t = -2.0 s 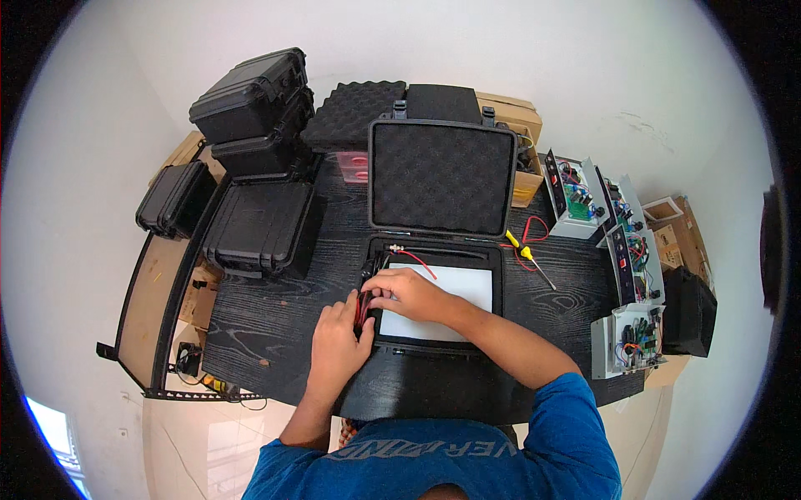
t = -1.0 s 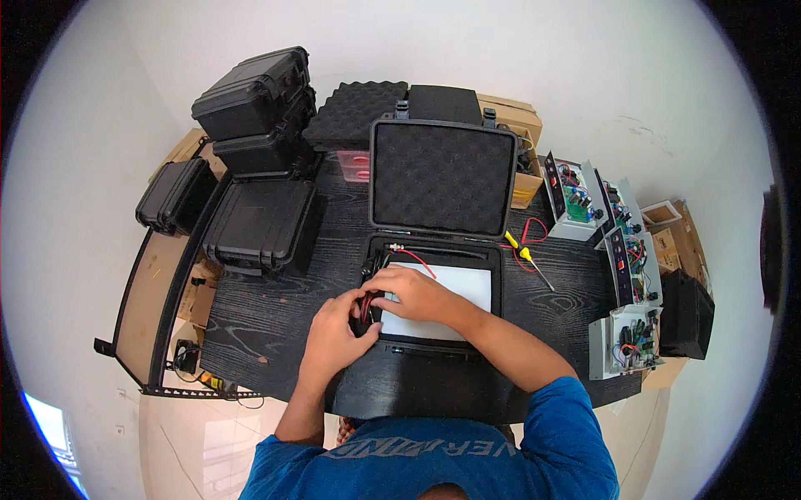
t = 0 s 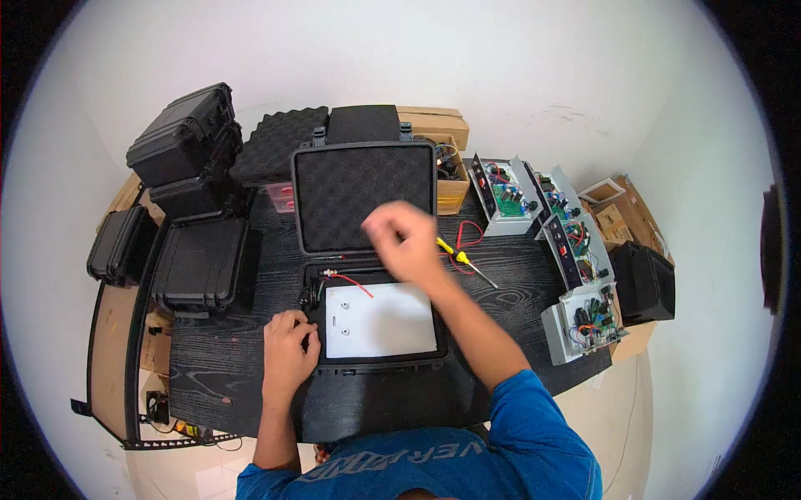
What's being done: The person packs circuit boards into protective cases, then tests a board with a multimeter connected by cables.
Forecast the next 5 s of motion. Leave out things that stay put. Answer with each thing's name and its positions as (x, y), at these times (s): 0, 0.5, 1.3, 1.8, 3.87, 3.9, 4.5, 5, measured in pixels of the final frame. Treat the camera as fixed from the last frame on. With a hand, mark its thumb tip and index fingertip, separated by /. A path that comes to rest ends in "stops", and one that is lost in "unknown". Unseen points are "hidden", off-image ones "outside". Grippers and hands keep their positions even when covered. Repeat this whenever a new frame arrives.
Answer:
black hard case with small sticker: (370, 269) (375, 268) (375, 280) (373, 308) (385, 312) (385, 311) (321, 342) (176, 294)
left hand: (313, 337)/(312, 330) (315, 336)/(313, 318) (313, 329)/(306, 294) (286, 340)/(292, 302) (325, 331)/(307, 302) (327, 332)/(308, 303) (245, 363)/(233, 317) (112, 305)/(116, 280)
right hand: (374, 225)/(372, 226) (450, 179)/(450, 170) (452, 201)/(471, 166) (457, 351)/(447, 321) (430, 322)/(445, 290) (429, 322)/(444, 291) (371, 373)/(382, 340) (201, 333)/(205, 290)

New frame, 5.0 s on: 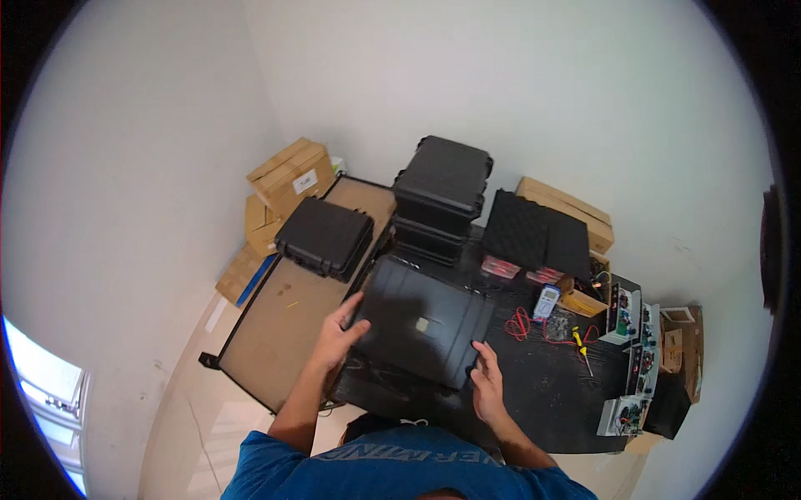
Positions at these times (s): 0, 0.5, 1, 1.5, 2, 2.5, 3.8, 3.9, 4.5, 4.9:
black hard case with small sticker: (419, 324) (292, 320) (281, 312) (289, 302) (288, 299) (290, 294) (287, 250) (297, 246) (317, 212) (321, 209)
left hand: (369, 325)/(362, 297) (253, 308)/(250, 292) (248, 299)/(248, 287) (261, 287)/(257, 276) (261, 290)/(253, 280) (262, 295)/(262, 287) (254, 234)/(245, 232) (264, 229)/(256, 227) (287, 195)/(278, 192) (289, 189)/(285, 186)
right hand: (470, 372)/(475, 343) (338, 359)/(340, 326) (311, 346)/(313, 318) (311, 346)/(313, 313) (329, 350)/(325, 319) (313, 352)/(315, 318) (305, 314)/(325, 274) (310, 303)/(334, 261) (323, 259)/(341, 217) (329, 253)/(346, 211)

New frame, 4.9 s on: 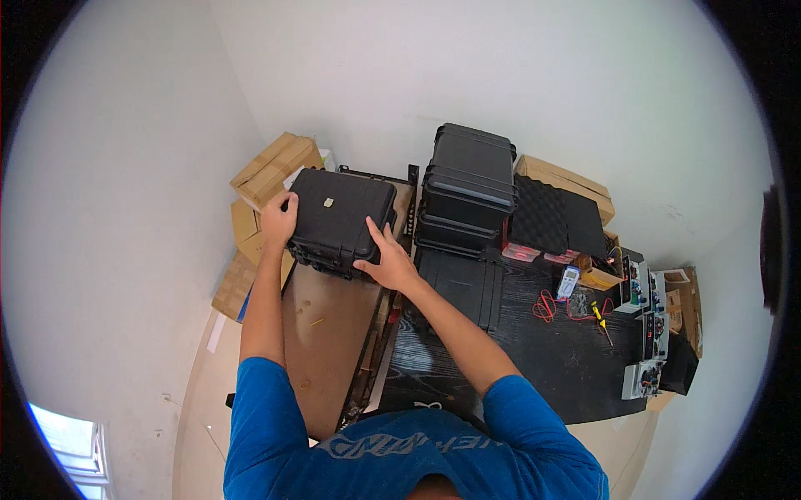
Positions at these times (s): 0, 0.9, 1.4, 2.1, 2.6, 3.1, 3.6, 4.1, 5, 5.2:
open metal enclosure with circuit board: (646, 379) (646, 379) (646, 379) (646, 379) (646, 379) (635, 379) (637, 380) (613, 370) (564, 356) (566, 354)
left hand: (297, 195)/(289, 192) (458, 340)/(452, 312) (462, 381)/(465, 357) (452, 367)/(448, 347) (531, 366)/(540, 347) (628, 374)/(635, 358) (639, 361)/(640, 359) (608, 348)/(610, 344) (546, 332)/(546, 330) (550, 330)/(550, 328)
right hand: (358, 265)/(371, 215) (486, 346)/(491, 320) (508, 371)/(514, 350) (520, 377)/(515, 358) (558, 374)/(555, 359) (651, 381)/(656, 376) (648, 392)/(647, 390) (625, 385)/(627, 381) (590, 359)/(588, 349) (593, 340)/(594, 328)

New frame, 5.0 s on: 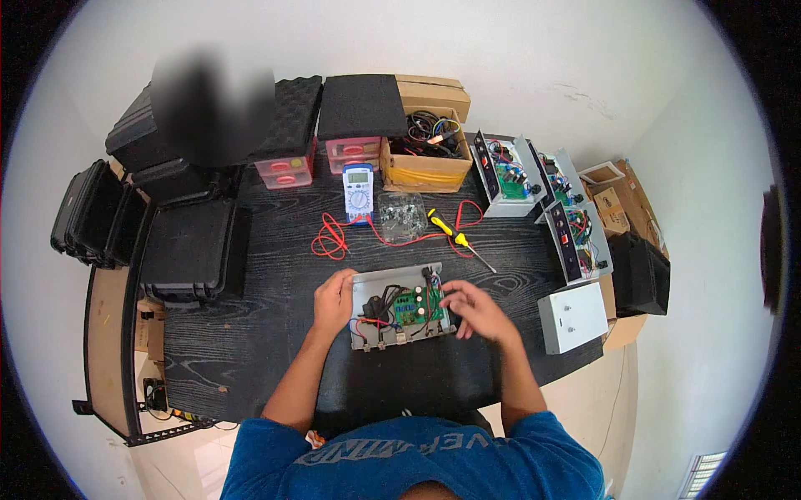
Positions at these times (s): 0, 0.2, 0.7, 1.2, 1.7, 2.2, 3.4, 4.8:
left hand: (349, 276)/(353, 273) (353, 272)/(357, 269) (357, 272)/(356, 272) (368, 273)/(361, 274) (368, 279)/(363, 276) (368, 278)/(364, 274) (350, 266)/(357, 266) (351, 267)/(359, 266)
right hand: (452, 304)/(446, 288) (450, 271)/(450, 253) (441, 267)/(439, 260) (443, 250)/(441, 248) (420, 221)/(419, 209) (409, 225)/(413, 217) (414, 212)/(418, 212) (414, 216)/(415, 213)

